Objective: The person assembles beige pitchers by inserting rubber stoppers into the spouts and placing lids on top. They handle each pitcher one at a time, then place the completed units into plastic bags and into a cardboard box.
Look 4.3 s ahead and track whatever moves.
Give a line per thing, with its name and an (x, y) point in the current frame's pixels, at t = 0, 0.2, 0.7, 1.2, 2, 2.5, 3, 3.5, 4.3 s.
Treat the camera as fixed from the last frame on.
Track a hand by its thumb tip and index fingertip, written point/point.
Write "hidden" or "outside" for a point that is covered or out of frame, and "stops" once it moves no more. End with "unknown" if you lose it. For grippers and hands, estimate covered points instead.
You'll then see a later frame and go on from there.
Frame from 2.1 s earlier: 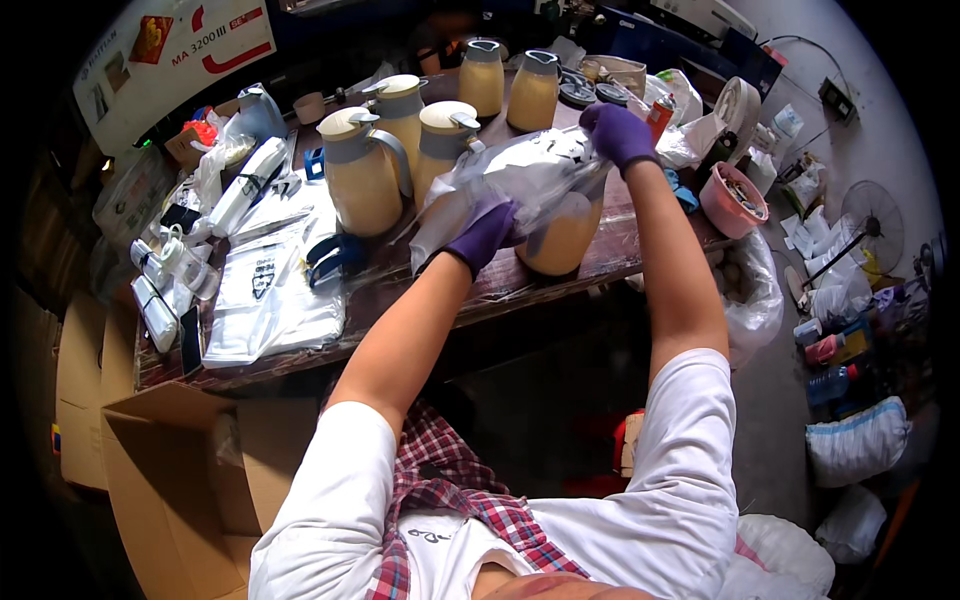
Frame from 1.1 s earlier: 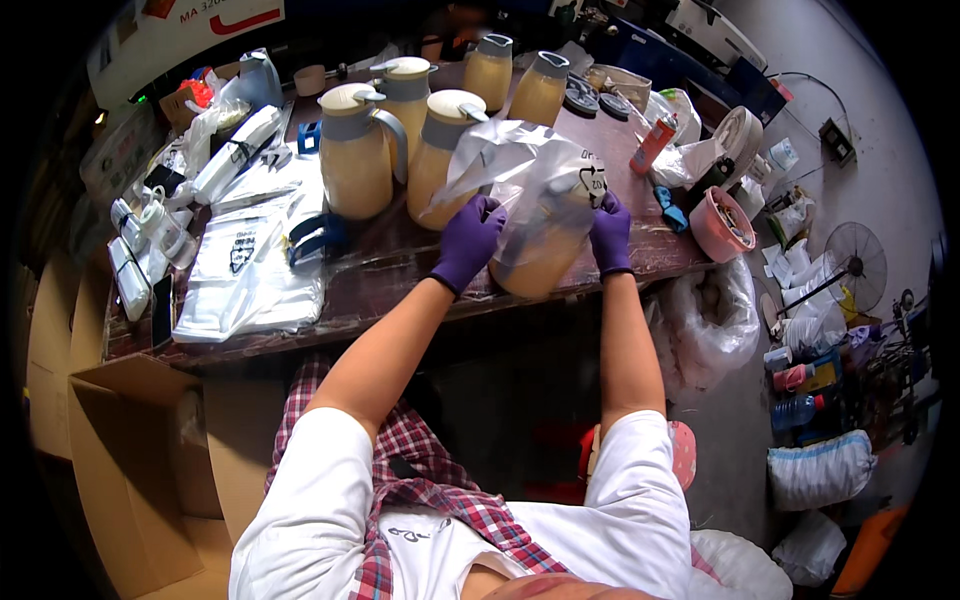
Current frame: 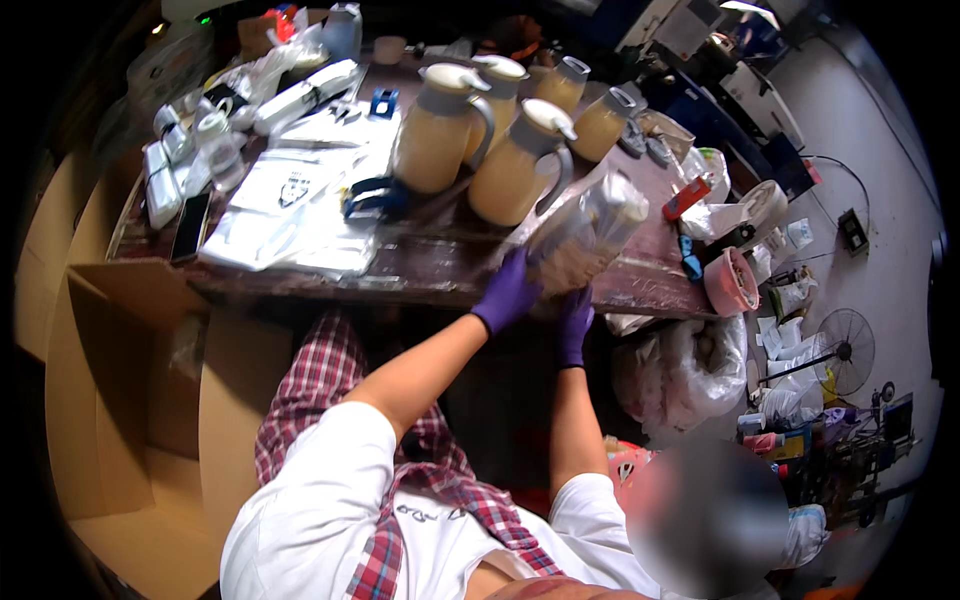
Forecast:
beige pitcher with cream lid: (582, 237) (601, 215) (133, 344) (183, 351) (164, 336) stops
clear plastic bag: (582, 228) (603, 203) (125, 342) (183, 354) (164, 339) stops
clear plastic bag: hidden hidden hidden hidden (281, 198) (294, 200) (297, 204) (287, 206) (235, 154)
large blue tape dispenser: (375, 196) (375, 196) (375, 196) (375, 196) (375, 196) (378, 201) (375, 210) (389, 210) (389, 210)
left hand: (541, 271)/(529, 234) (544, 259)/(546, 235) (150, 391)/(147, 383) (216, 374)/(216, 376) (267, 247)/(269, 254) (267, 257)/(273, 259) (288, 257)/(291, 269) (262, 258)/(270, 268) (196, 170)/(208, 167)
right hand: (571, 289)/(581, 278) (556, 297)/(569, 283) (344, 364)/(330, 350) (272, 255)/(267, 246) (310, 264)/(308, 251) (378, 204)/(373, 175) (367, 216)/(359, 192) (329, 223)/(324, 233) (308, 183)/(327, 143)

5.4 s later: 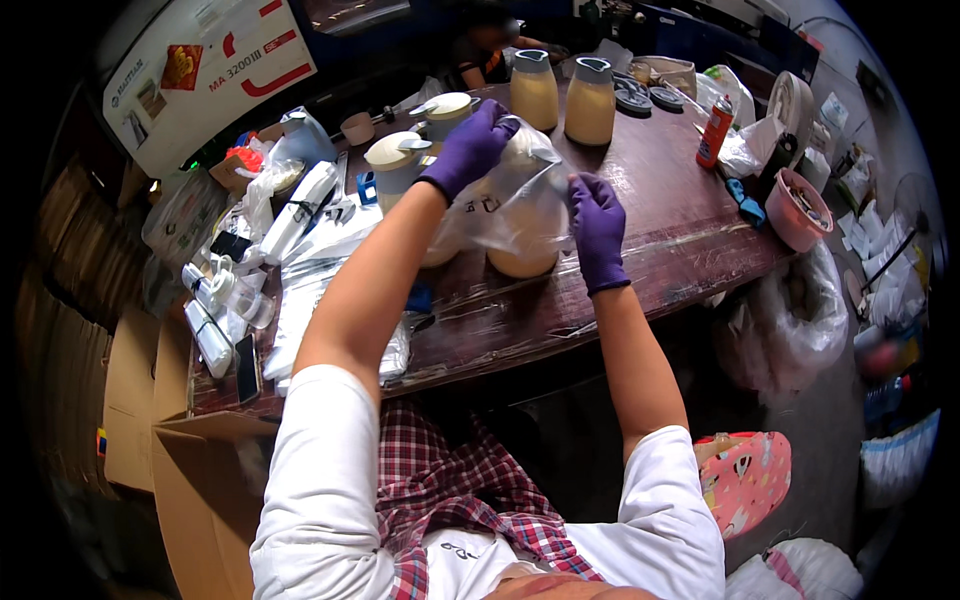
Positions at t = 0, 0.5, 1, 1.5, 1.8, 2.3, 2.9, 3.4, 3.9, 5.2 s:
beige pitcher with cream lid: (525, 213) (525, 213) (525, 213) (541, 273) (517, 270) (497, 340) (235, 490) (236, 463) (226, 462) (226, 462)
clear plastic bag: (510, 198) (500, 219) (501, 227) (532, 244) (526, 256) (490, 333) (231, 494) (237, 466) (227, 465) (227, 465)
large blue tape dispenser: (418, 300) (418, 300) (418, 300) (418, 300) (418, 300) (418, 300) (418, 300) (418, 300) (394, 294) (393, 299)
left hand: (508, 127)/(499, 121) (471, 214)/(496, 170) (493, 205)/(505, 202) (468, 254)/(468, 235) (483, 327)/(451, 298) (427, 372)/(407, 350) (249, 511)/(241, 509) (257, 478)/(256, 474) (301, 449)/(294, 434) (335, 374)/(330, 370)
right hand: (572, 179)/(568, 177) (578, 184)/(572, 199) (589, 223)/(586, 223) (637, 279)/(646, 235) (549, 329)/(557, 310) (492, 410)/(492, 382) (397, 467)/(384, 463) (314, 325)/(310, 307) (386, 307)/(373, 281) (341, 244)/(341, 225)

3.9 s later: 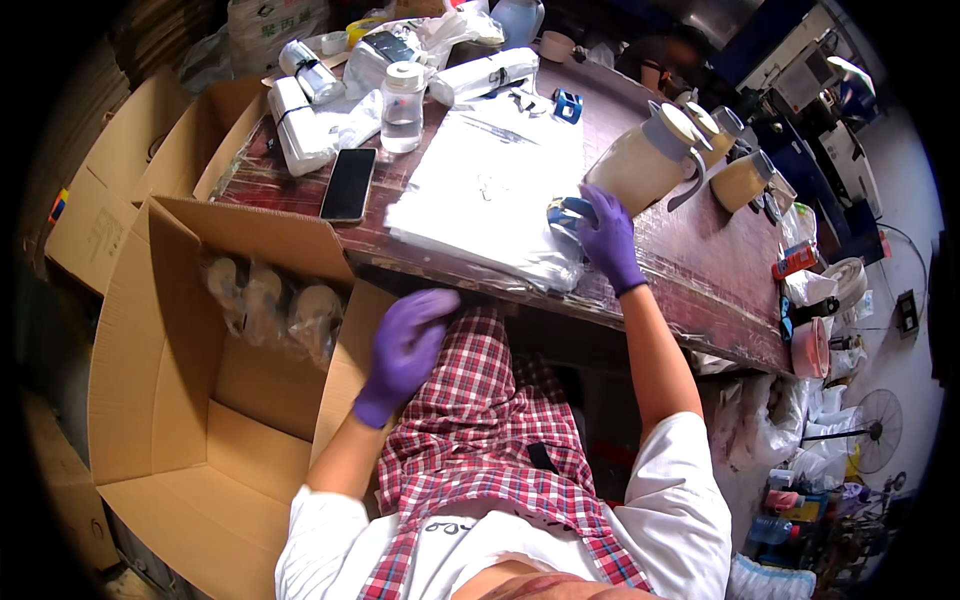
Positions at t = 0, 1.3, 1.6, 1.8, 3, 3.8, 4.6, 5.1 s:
clear plastic bag: hidden (493, 190) (493, 190) (493, 190) (489, 195) (487, 193) (521, 201) (537, 287)
left hand: (435, 324)/(443, 301) (491, 256)/(490, 249) (468, 248)/(480, 227) (471, 245)/(483, 229) (483, 268)/(480, 255) (455, 243)/(440, 236) (496, 199)/(491, 197) (659, 264)/(689, 234)
right hand: (574, 226)/(580, 196) (523, 133)/(529, 117) (506, 189)/(504, 184) (540, 255)/(537, 254) (521, 214)/(512, 220) (580, 184)/(572, 189) (630, 187)/(635, 183) (613, 352)/(597, 342)

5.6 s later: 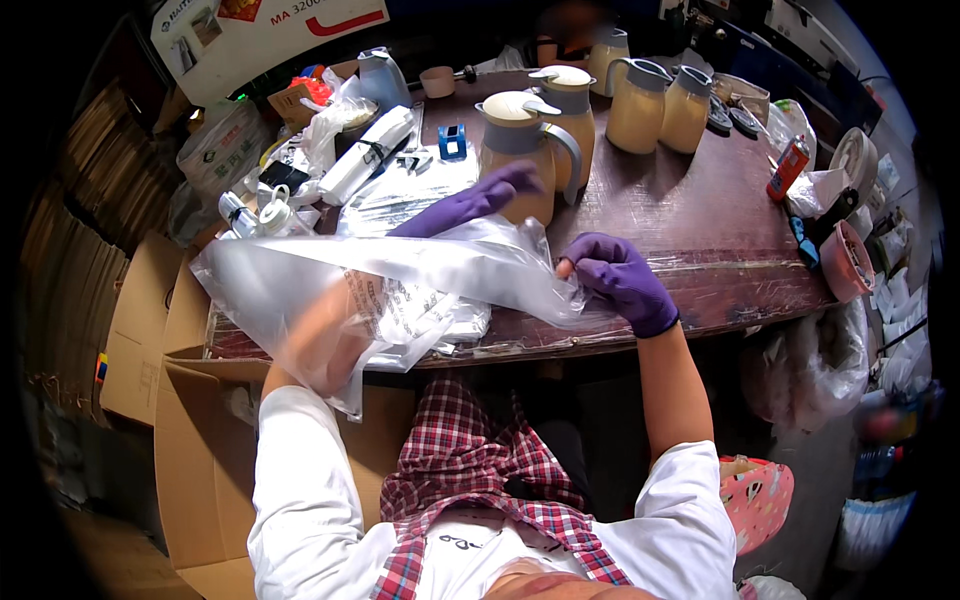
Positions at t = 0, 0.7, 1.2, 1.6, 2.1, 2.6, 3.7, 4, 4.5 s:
beige pitcher with cream lid: (518, 157) (518, 157) (518, 157) (518, 157) (592, 230) (597, 232) (223, 467) (300, 464) (332, 462)
clear plastic bag: (382, 285) (449, 137) (518, 172) (536, 193) (594, 214) (602, 223) (222, 478) (295, 468) (330, 465)
left hand: (502, 198)/(527, 181) (478, 86)/(481, 77) (509, 162)/(513, 151) (522, 206)/(526, 194) (552, 258)/(549, 241) (580, 354)/(570, 321) (241, 510)/(236, 504) (315, 486)/(310, 484) (359, 490)/(355, 482)
right hand: (589, 260)/(575, 255) (588, 129)/(583, 115) (617, 219)/(614, 211) (635, 268)/(631, 261) (619, 275)/(632, 263) (614, 286)/(629, 266) (446, 385)/(446, 383) (486, 403)/(481, 396) (448, 399)/(440, 391)

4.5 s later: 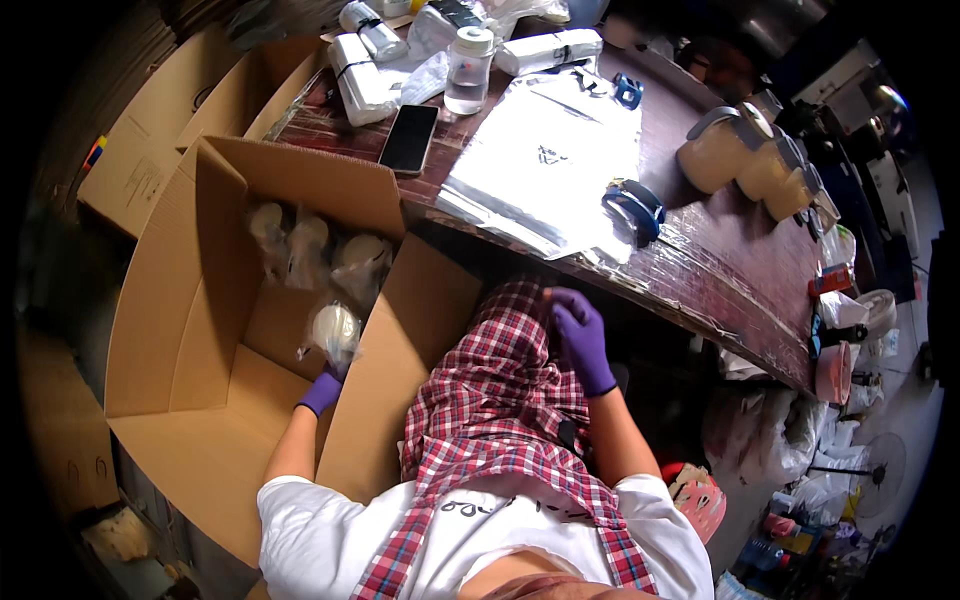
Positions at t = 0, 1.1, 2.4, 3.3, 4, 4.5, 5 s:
beige pitcher with cream lid: (722, 150) (715, 130) (754, 263) (754, 263) (754, 263) (754, 263) (747, 272)
clear plastic bag: (543, 162) (546, 166) (549, 158) (637, 205) (713, 328) (695, 222) (747, 256)
left hand: (353, 373)/(348, 362) (524, 208)/(521, 213) (530, 202)/(531, 199) (633, 303)/(654, 288) (765, 281)/(761, 279) (678, 233)/(677, 216) (732, 277)/(733, 252)
right hand: (554, 307)/(546, 296) (690, 115)/(707, 121) (584, 215)/(587, 183) (744, 312)/(781, 273) (798, 317)/(793, 311) (736, 270)/(734, 264) (736, 294)/(748, 284)

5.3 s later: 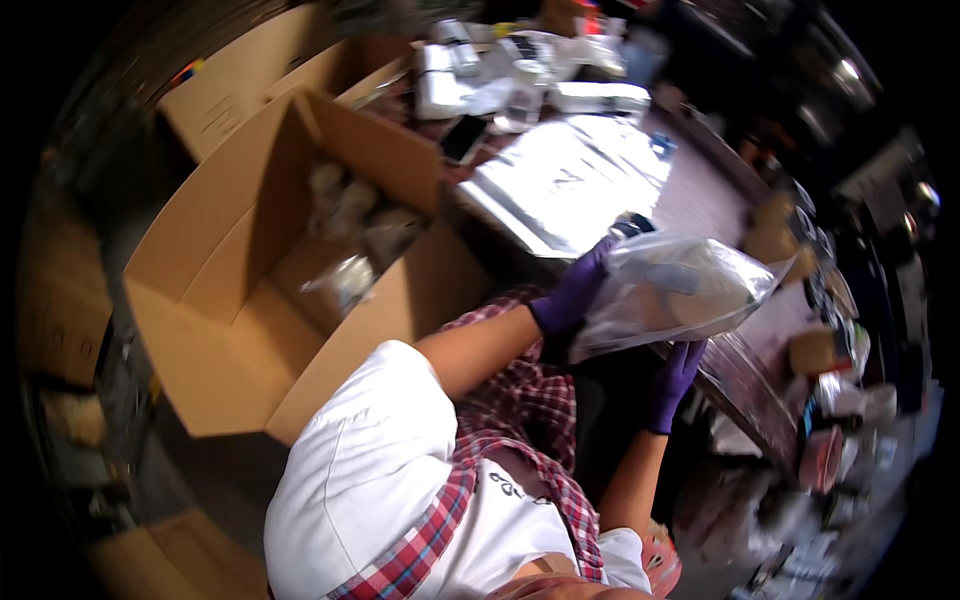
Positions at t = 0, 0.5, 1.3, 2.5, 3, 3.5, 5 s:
beige pitcher with cream lid: (682, 289) (268, 257) (286, 260) hidden hidden hidden hidden
beige pitcher without lid: (774, 243) (774, 243) (774, 243) (772, 291) (780, 327) stops
clear plastic bag: (675, 292) (259, 264) (282, 255) hidden hidden hidden hidden
left hand: (623, 264)/(625, 248) (268, 289)/(258, 283) (273, 319)/(265, 319) (776, 259)/(780, 260) (761, 263)/(760, 255) (781, 419)/(778, 419) (609, 454)/(597, 454)
right hand: (682, 333)/(691, 313) (496, 355)/(487, 339) (496, 364)/(486, 349) (752, 476)/(751, 467) (837, 446)/(838, 440) (851, 441)/(851, 440) (790, 441)/(788, 438)

